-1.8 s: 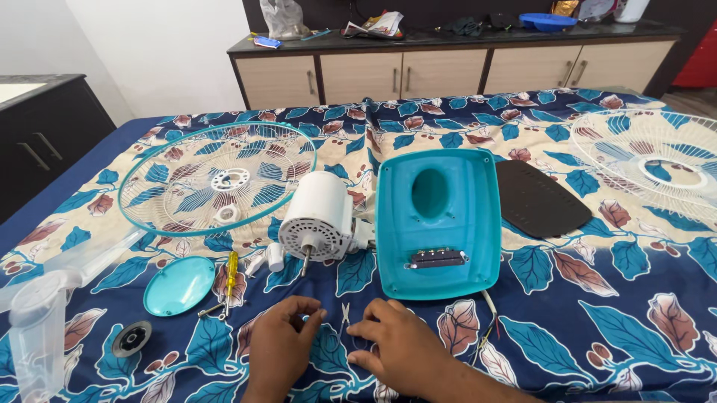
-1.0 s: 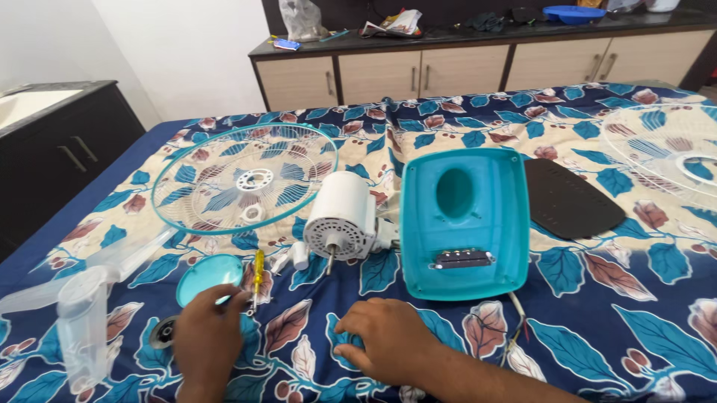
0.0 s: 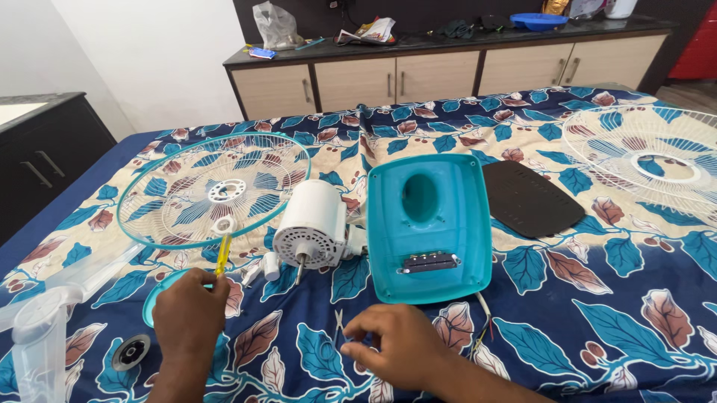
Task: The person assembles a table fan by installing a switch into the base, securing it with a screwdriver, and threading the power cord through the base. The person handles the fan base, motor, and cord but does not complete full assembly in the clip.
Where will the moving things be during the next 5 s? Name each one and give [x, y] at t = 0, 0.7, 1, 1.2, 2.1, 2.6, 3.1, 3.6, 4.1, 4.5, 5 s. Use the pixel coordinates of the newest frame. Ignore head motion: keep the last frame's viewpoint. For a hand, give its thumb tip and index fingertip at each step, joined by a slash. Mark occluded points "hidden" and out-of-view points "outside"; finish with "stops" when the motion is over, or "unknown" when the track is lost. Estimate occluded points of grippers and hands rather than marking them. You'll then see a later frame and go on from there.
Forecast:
yellow-handled screwdriver: [221, 263] [514, 277] [467, 277] [444, 274] [439, 285] [435, 283] [451, 267] [438, 274] [435, 270] stops
left hand: [226, 276]/[216, 284] [410, 279]/[399, 277] [416, 284]/[403, 284] [412, 281]/[397, 282] [399, 280]/[399, 287] [398, 279]/[401, 284] [399, 280]/[389, 262] [402, 282]/[396, 260] [404, 276]/[399, 261] [405, 273]/[402, 260] [396, 270]/[405, 259]
right hand: [347, 352]/[351, 336] [492, 267]/[494, 259] [437, 277]/[446, 266] [417, 279]/[424, 271] [409, 292]/[422, 284] [409, 291]/[419, 282] [421, 271]/[435, 264] [413, 281]/[423, 270] [408, 276]/[419, 268] stops

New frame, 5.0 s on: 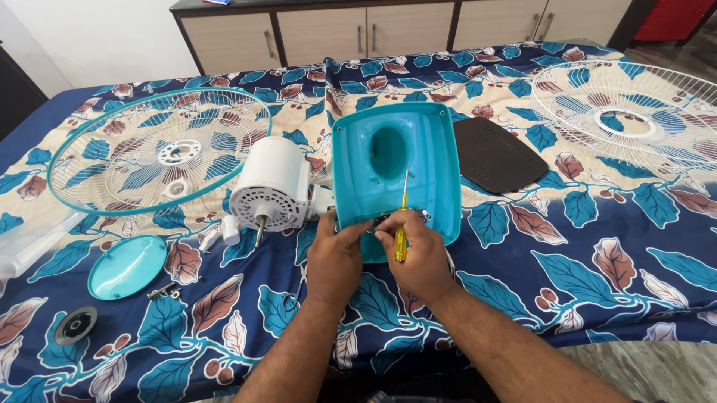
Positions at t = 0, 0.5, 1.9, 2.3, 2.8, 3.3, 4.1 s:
yellow-handled screwdriver: [401, 225] [397, 223] [452, 212] [494, 204] [490, 205] [493, 203] [406, 228]
right hand: [377, 235]/[387, 225] [373, 233]/[385, 221] [416, 214]/[434, 207] [464, 200]/[488, 190] [461, 203]/[484, 194] [462, 203]/[486, 194] [381, 237]/[393, 225]

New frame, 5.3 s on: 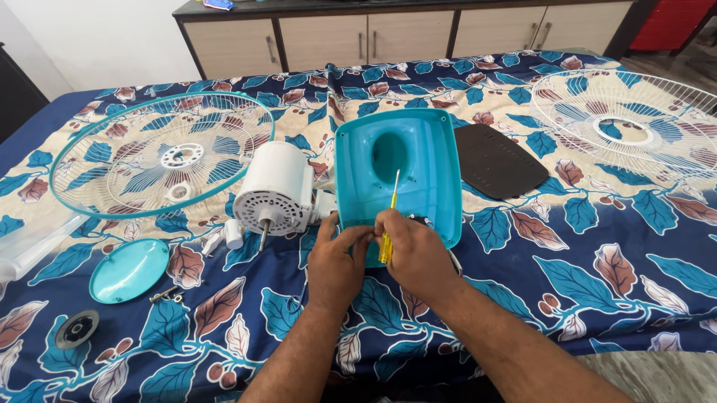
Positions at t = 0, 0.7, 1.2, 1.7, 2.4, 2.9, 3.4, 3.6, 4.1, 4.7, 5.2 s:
yellow-handled screwdriver: [389, 224] [396, 218] [391, 212] [420, 214] [447, 216] [450, 217] stops
black push-button switch block: [411, 221] hidden hidden [396, 229] [402, 225] stops
right hand: [379, 236]/[382, 227] [372, 235]/[387, 221] [369, 237]/[385, 215] [388, 245]/[408, 215] [421, 236]/[437, 220] [421, 237]/[440, 219] [422, 234]/[441, 218] [427, 231]/[444, 219] [423, 231]/[447, 216] stops

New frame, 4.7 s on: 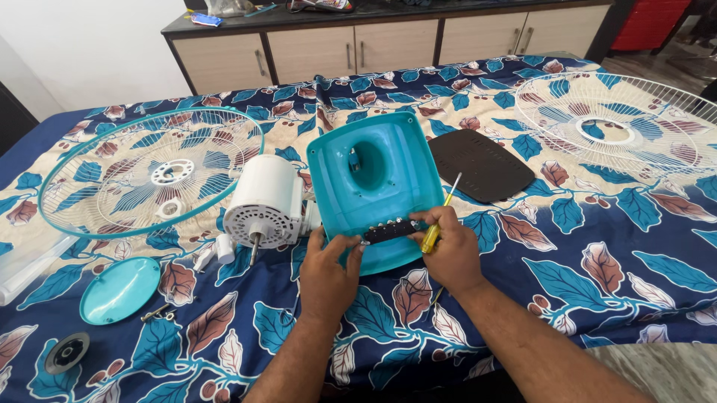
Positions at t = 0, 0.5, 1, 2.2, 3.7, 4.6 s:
yellow-handled screwdriver: [438, 221] [440, 221] [442, 220] [405, 234] [357, 365] [384, 262]
right hand: [412, 232]/[433, 220] [412, 233]/[436, 221] [413, 233]/[436, 220] [384, 244]/[403, 209] [367, 336]/[361, 310] [405, 272]/[396, 265]

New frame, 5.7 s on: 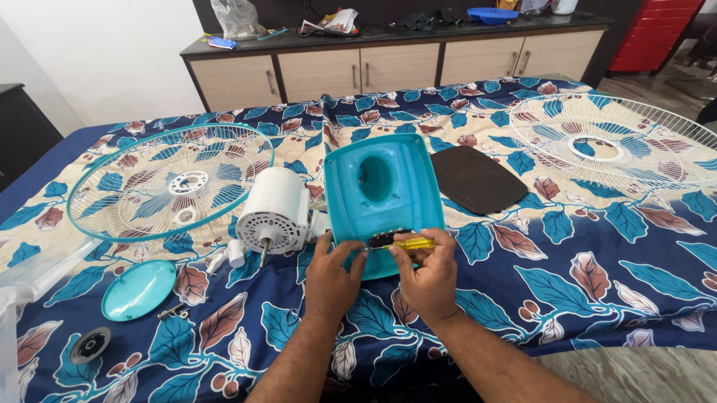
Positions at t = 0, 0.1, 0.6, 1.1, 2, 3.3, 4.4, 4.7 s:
yellow-handled screwdriver: [407, 244] [407, 244] [405, 248] [384, 256] [382, 260] [382, 257] stops
right hand: [395, 249]/[423, 233] [395, 248]/[422, 233] [392, 250]/[418, 233] [384, 264]/[389, 247] [386, 271]/[387, 255] [379, 262]/[377, 251] [388, 263]/[381, 248] [381, 261]/[381, 245]

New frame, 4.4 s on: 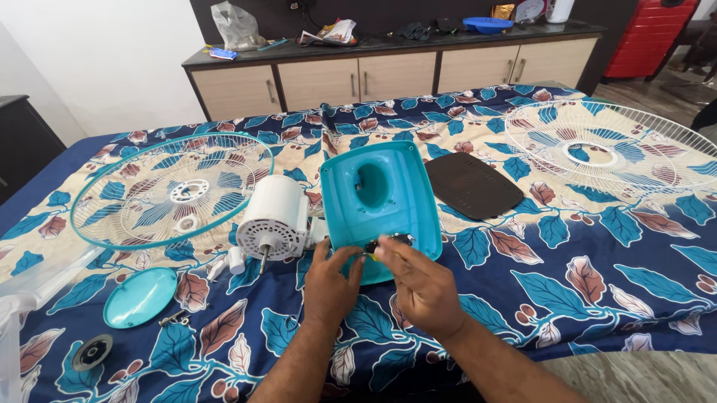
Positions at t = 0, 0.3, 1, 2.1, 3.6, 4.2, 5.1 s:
yellow-handled screwdriver: [379, 256] [379, 258] [390, 270] [385, 270] [389, 268] [382, 265] [419, 243]
left hand: [363, 259]/[358, 250] [363, 259]/[358, 248] [363, 258]/[358, 248] [365, 258]/[361, 249] [355, 258]/[357, 244] [353, 258]/[361, 244] [339, 253]/[343, 230]
right hand: [387, 268]/[380, 254] [380, 266]/[380, 251] [380, 285]/[397, 274] [380, 282]/[403, 268] [387, 272]/[396, 271] [381, 263]/[380, 279] [392, 252]/[408, 257]

